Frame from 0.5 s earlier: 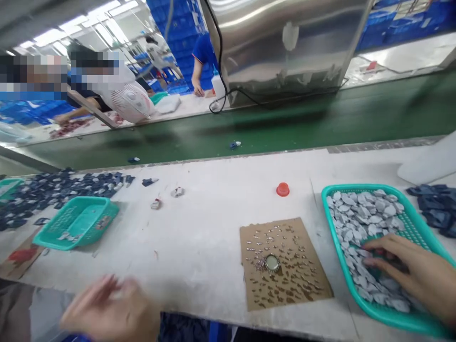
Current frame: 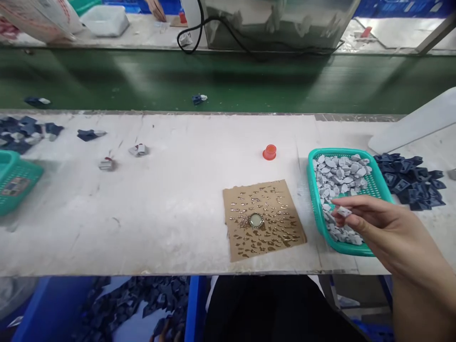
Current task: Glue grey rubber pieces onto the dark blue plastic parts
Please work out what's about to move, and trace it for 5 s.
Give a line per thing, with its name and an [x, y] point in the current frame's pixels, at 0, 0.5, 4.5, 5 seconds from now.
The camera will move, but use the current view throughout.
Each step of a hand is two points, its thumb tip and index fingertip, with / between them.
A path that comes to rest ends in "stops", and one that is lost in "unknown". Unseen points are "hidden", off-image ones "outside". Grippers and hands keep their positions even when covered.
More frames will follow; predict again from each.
dark blue plastic part: hidden [136, 332] [200, 93] [200, 93]
grey rubber piece: [343, 212] [319, 219] [208, 94] [208, 94]
right hand: [339, 216]/[335, 200] [308, 229]/[299, 220] unknown

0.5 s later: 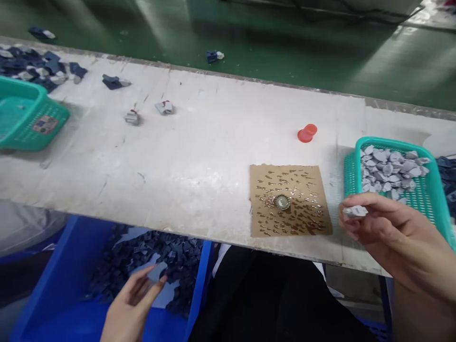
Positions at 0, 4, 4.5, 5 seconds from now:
dark blue plastic part: [154, 276] [248, 40] stops
grey rubber piece: [355, 211] [258, 42] stops
grey rubber piece: hidden hidden [393, 199] [306, 213]
left hand: [166, 274]/[158, 266] [110, 208]/[75, 220] unknown

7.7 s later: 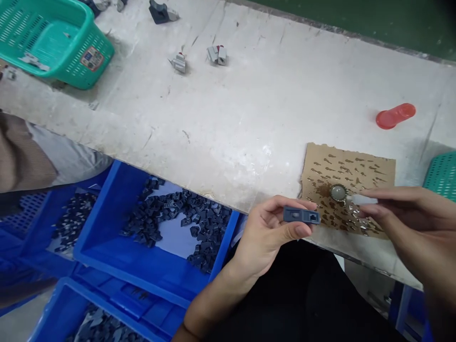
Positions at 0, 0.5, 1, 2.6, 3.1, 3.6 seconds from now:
dark blue plastic part: [301, 216] [316, 230] [330, 228] outside stops
grey rubber piece: [362, 199] [350, 213] [339, 227] outside stops
grey rubber piece: hidden hidden hidden hidden outside [443, 215]
left hand: [322, 232]/[306, 217] [351, 265]/[330, 230] [317, 234]/[333, 237] unknown

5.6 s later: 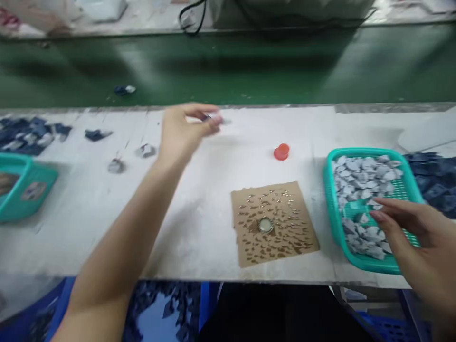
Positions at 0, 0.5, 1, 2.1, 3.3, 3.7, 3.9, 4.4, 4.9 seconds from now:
dark blue plastic part: [209, 118] [130, 89] stops
grey rubber piece: [222, 121] [139, 87] stops
dark blue plastic part: hidden hidden hidden [218, 284] [233, 191] [226, 85] [213, 88] stops
grey rubber piece: hidden hidden [357, 221] hidden [246, 191] [231, 80] [218, 84] stops
grey rubber piece: hidden hidden hidden hidden hidden hidden hidden [362, 218] [328, 236]
left hand: [219, 115]/[216, 113] [210, 86]/[194, 87] [196, 278]/[181, 266] [206, 299]/[216, 278] [238, 185]/[240, 177] [224, 63]/[211, 82] unknown
right hand: [370, 219]/[372, 200] [348, 202]/[336, 199] [354, 227]/[349, 225] unknown

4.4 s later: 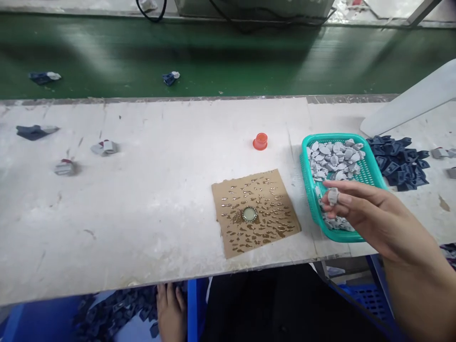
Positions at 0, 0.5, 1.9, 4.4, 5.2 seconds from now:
dark blue plastic part: hidden [139, 311] hidden [227, 265] [229, 269]
grey rubber piece: [333, 196] [304, 216] [258, 221] hidden [243, 264]
left hand: [186, 285]/[182, 279] [146, 312]/[139, 307] [166, 302]/[156, 305] [250, 283]/[231, 256] [255, 289]/[246, 266]
right hand: [336, 195]/[324, 184] [303, 218]/[299, 215] [263, 220]/[260, 221] unknown

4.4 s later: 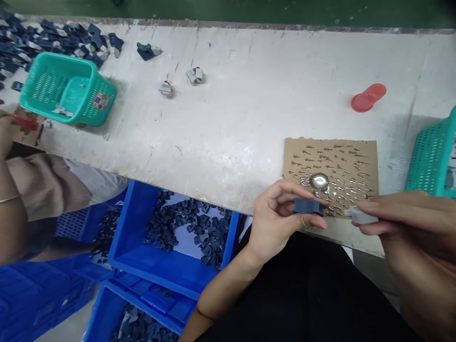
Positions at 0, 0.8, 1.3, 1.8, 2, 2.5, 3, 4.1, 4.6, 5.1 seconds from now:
dark blue plastic part: [308, 206] [308, 211] [319, 194] [377, 135] outside outside outside hidden hidden hidden
grey rubber piece: hidden [327, 212] [338, 188] [408, 140] outside outside outside hidden hidden hidden
left hand: [339, 230]/[315, 200] [351, 237]/[326, 216] [336, 198]/[321, 195] [421, 154]/[390, 134] outside outside/[452, 133] unknown

